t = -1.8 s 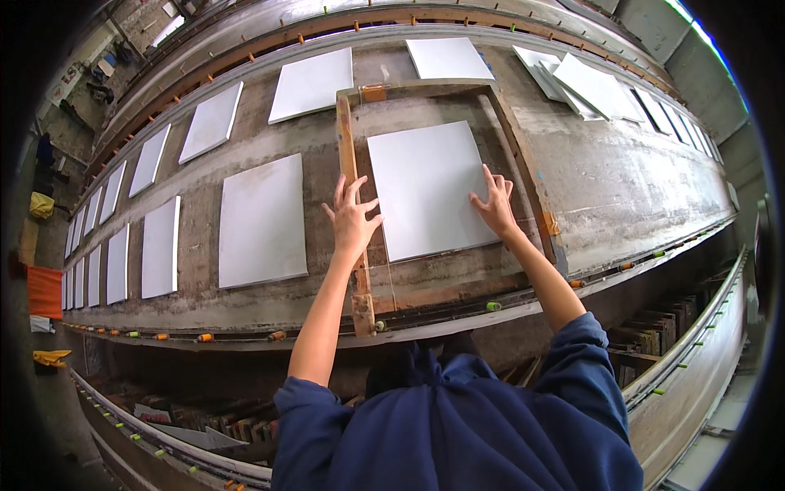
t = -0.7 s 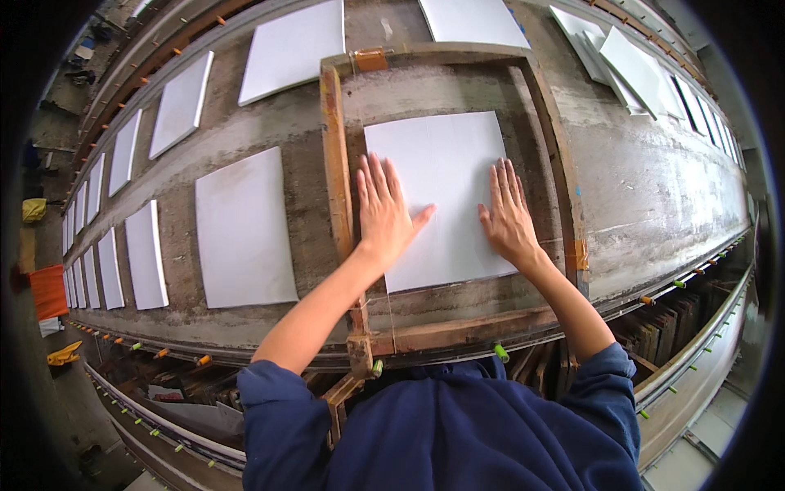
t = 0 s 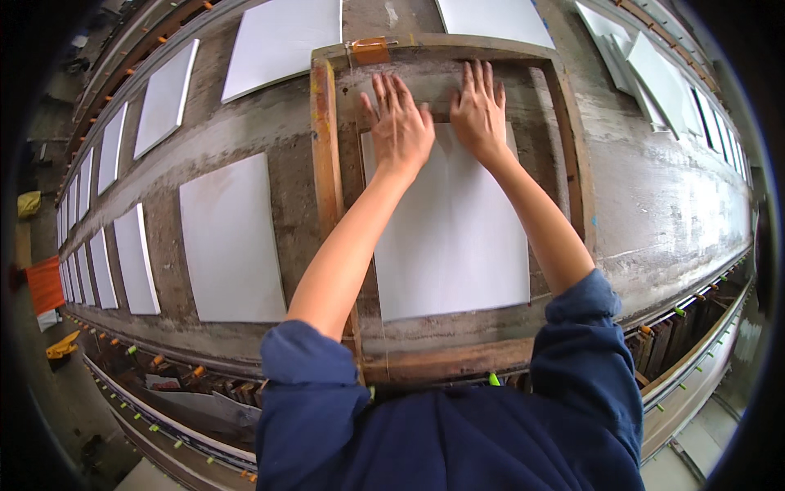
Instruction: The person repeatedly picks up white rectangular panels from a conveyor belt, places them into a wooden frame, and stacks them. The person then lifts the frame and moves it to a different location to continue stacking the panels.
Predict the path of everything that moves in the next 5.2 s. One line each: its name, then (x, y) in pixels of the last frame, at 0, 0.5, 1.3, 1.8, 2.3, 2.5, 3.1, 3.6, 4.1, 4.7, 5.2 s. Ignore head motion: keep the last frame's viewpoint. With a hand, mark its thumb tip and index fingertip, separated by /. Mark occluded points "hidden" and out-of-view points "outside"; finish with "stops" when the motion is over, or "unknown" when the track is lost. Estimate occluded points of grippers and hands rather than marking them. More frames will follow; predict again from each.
wooden frame: (451, 196) (451, 196) (463, 197) (552, 168) (570, 178) (580, 184) (605, 200) stops
left hand: (420, 106)/(391, 77) (469, 269)/(445, 215) (336, 232)/(300, 194) (464, 188)/(432, 134) (496, 213)/(487, 174) (513, 214)/(506, 173) (561, 215)/(577, 186) (558, 219)/(577, 203) (563, 217)/(569, 199) (661, 129)/(661, 114) (651, 110)/(644, 83)
right hand: (452, 91)/(471, 64) (480, 245)/(489, 204) (563, 220)/(589, 178) (627, 182)/(650, 152) (638, 195)/(652, 165) (649, 202)/(664, 174) (661, 218)/(676, 193) (659, 214)/(673, 191) (655, 216)/(670, 191) (679, 139)/(682, 136) (679, 117)/(678, 115)

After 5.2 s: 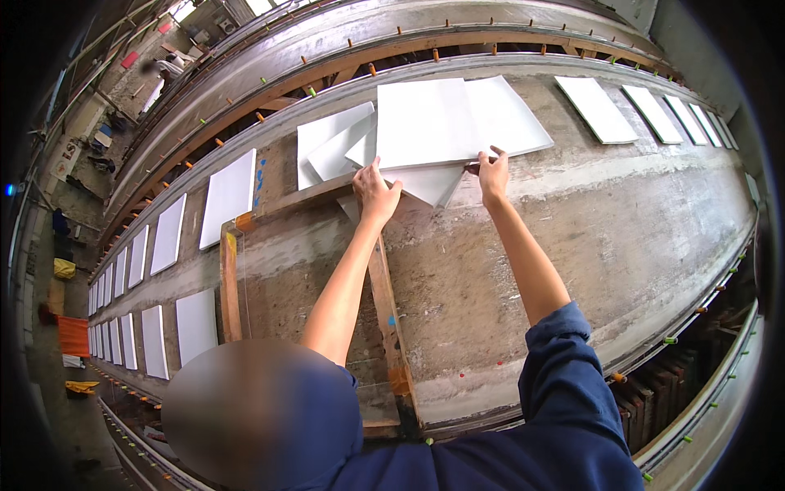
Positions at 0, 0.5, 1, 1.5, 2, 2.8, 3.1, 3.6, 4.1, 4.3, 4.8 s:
white rectangular panel: (426, 123) (397, 129) (299, 302) (315, 294) (312, 318) (307, 325) (300, 330) (300, 331) stops
left hand: (399, 183)/(376, 159) (338, 186)/(328, 174) (263, 331)/(251, 305) (249, 322)/(230, 305) (263, 329)/(263, 326) (266, 330)/(262, 332) (265, 329)/(262, 330) (265, 331)/(264, 335) (307, 356)/(271, 316) (308, 316)/(276, 279) (295, 265)/(274, 245)
right hand: (480, 151)/(490, 147) (484, 202)/(499, 173) (357, 307)/(371, 270) (366, 291)/(368, 266) (358, 312)/(359, 289) (351, 315)/(354, 292) (350, 315)/(354, 292) (353, 321)/(358, 298) (324, 334)/(325, 302) (316, 312)/(313, 279) (302, 258)/(307, 231)

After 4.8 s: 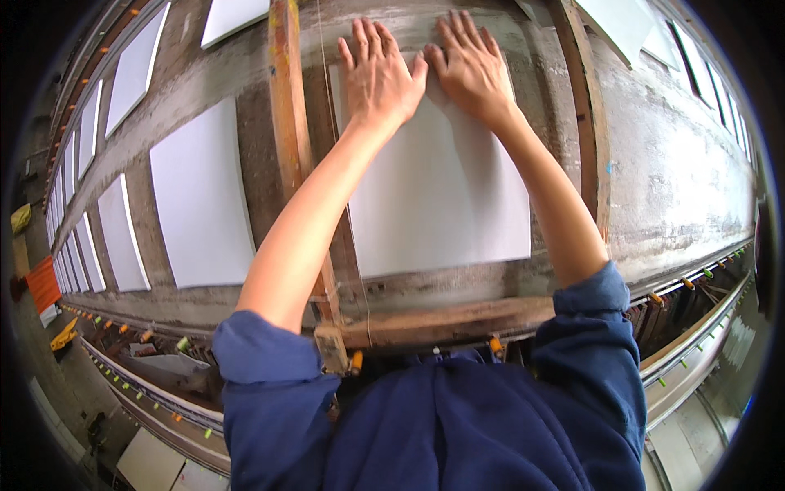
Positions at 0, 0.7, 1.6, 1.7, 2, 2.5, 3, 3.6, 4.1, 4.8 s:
wooden frame: (442, 160) (442, 160) (442, 160) (460, 145) (469, 139) (674, 101) (682, 135) (667, 137) (677, 139) (677, 139)
white rectangular panel: (616, 25) (616, 25) (616, 25) (616, 25) (616, 25) (616, 25) (616, 25) (616, 25) outside outside
white rectangular panel: hidden hidden outside outside outside outside outside outside outside (296, 79)
left hand: (417, 53)/(377, 21) (451, 220)/(430, 146) (333, 182)/(281, 139) (329, 180)/(278, 138) (297, 178)/(248, 149) (598, 118)/(630, 71) (661, 113)/(673, 102) (655, 106)/(660, 100) (499, 16)/outside (367, 131)/(324, 135)
right hand: (435, 46)/(447, 13) (459, 193)/(464, 141) (574, 177)/(611, 140) (573, 175)/(611, 139) (599, 173)/(644, 138) (717, 186)/(747, 184) (707, 202)/(722, 192) (715, 191)/(727, 182) (601, 34)/(603, 46) (477, 45)/(475, 24)

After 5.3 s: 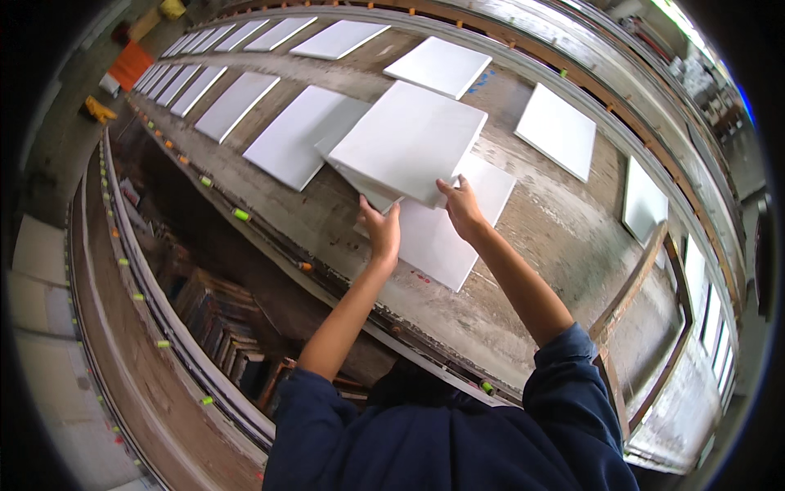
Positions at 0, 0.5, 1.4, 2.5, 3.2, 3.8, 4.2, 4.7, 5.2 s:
wooden frame: (638, 325) (638, 325) (630, 301) (565, 295) (578, 303) stops
white rectangular panel: (408, 141) (413, 141) (413, 141) (413, 141) (413, 141) (410, 144) (409, 143) (587, 199) (581, 288)
left hand: (391, 205)/(361, 195) (598, 304)/(592, 255) (571, 283)/(567, 249) (499, 277)/(503, 232) (514, 285)/(519, 248) (353, 166)/(334, 144) (348, 143)/(346, 147) (501, 217)/(503, 196) (536, 264)/(536, 254)
right hand: (435, 180)/(450, 174) (653, 359)/(671, 352) (650, 365)/(669, 357) (610, 351)/(630, 340) (615, 358)/(637, 344) (451, 199)/(460, 176) (444, 189)/(474, 177) (626, 249)/(642, 233) (611, 321)/(623, 308)

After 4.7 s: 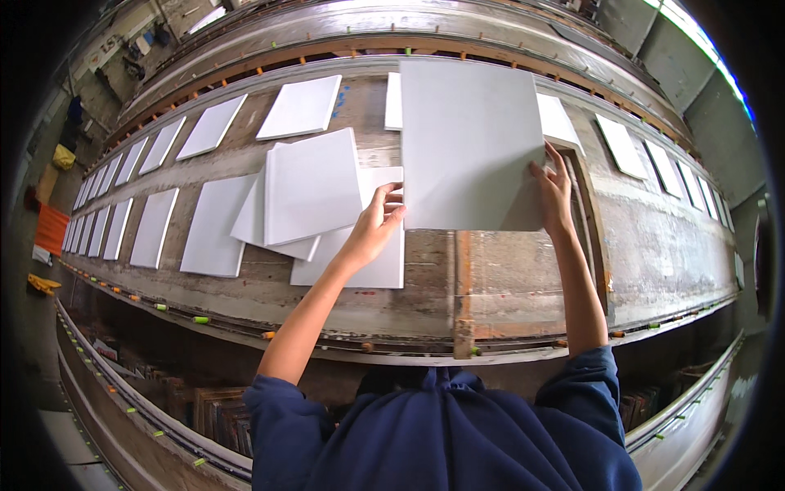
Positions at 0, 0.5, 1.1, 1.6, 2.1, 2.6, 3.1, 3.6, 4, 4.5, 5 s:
wooden frame: (534, 239) (534, 239) (534, 239) (534, 239) (534, 239) (534, 239) (534, 239) (534, 239) (534, 239) (542, 237) (617, 234)
white rectangular panel: (473, 147) (522, 222) (518, 235) (517, 234) (513, 236) (519, 236) stops
left hand: (402, 206)/(398, 188) (466, 227)/(462, 219) (469, 237)/(466, 234) (467, 236)/(465, 233) (477, 245)/(469, 229) (508, 240)/(481, 205) (506, 176)/(490, 154) (515, 246)/(497, 212) (516, 276)/(515, 232) (464, 232)/(473, 195) (573, 228)/(580, 201)
right hand: (533, 167)/(543, 145) (566, 234)/(572, 217) (556, 244)/(564, 229) (550, 244)/(558, 227) (549, 248)/(561, 231) (539, 241)/(549, 215) (511, 175)/(518, 157) (526, 235)/(537, 211) (542, 257)/(548, 231) (597, 253)/(607, 230) (656, 245)/(664, 230)

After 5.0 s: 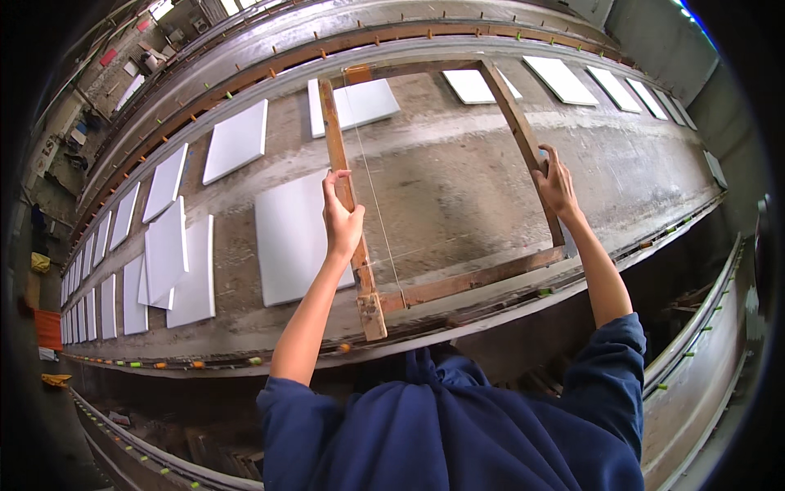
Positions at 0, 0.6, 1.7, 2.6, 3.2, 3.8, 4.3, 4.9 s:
wooden frame: (442, 184) (483, 201) (483, 180) stops
white rectangular panel: (166, 249) (166, 249) (166, 249) (165, 244) (275, 174) (466, 145) (488, 140) (519, 148)
left hand: (357, 204)/(346, 173) (403, 221)/(400, 199) (223, 285)/(216, 273) (166, 287)/(157, 282) (244, 220)/(245, 204) (372, 155)/(336, 137) (405, 110)/(396, 95) (459, 160)/(450, 176)
right hand: (538, 174)/(544, 149) (556, 191)/(558, 169) (255, 254)/(245, 245) (209, 245)/(214, 231) (394, 208)/(397, 178) (525, 206)/(545, 177) (557, 105)/(550, 88) (560, 128)/(563, 109)

